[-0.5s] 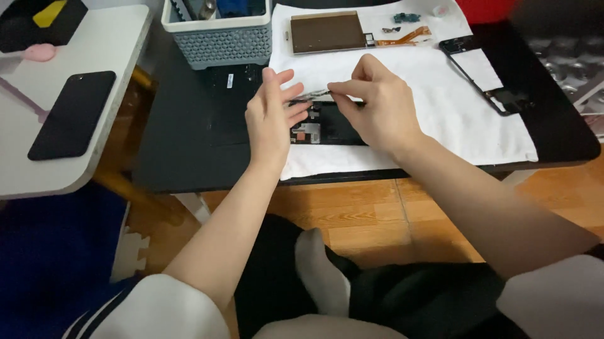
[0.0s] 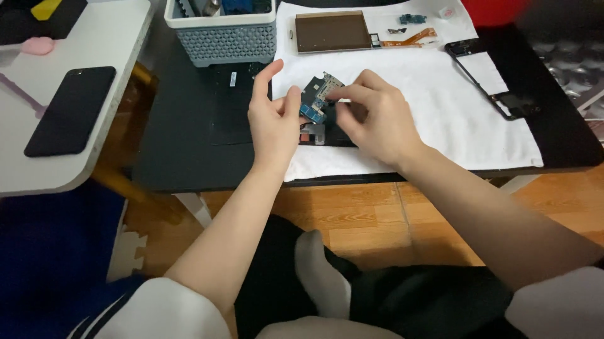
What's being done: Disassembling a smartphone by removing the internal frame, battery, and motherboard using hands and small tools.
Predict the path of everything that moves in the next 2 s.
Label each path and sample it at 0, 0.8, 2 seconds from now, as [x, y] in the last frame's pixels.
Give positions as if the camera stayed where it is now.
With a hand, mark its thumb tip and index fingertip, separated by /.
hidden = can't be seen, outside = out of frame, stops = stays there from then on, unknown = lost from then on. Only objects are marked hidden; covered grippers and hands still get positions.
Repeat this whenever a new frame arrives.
small phone motherboard: [319, 97] [307, 84] [301, 84]
left hand: [294, 89]/[284, 63] [300, 90]/[302, 80] [292, 92]/[295, 90]
right hand: [342, 104]/[328, 99] [314, 115]/[312, 102] [309, 106]/[309, 103]

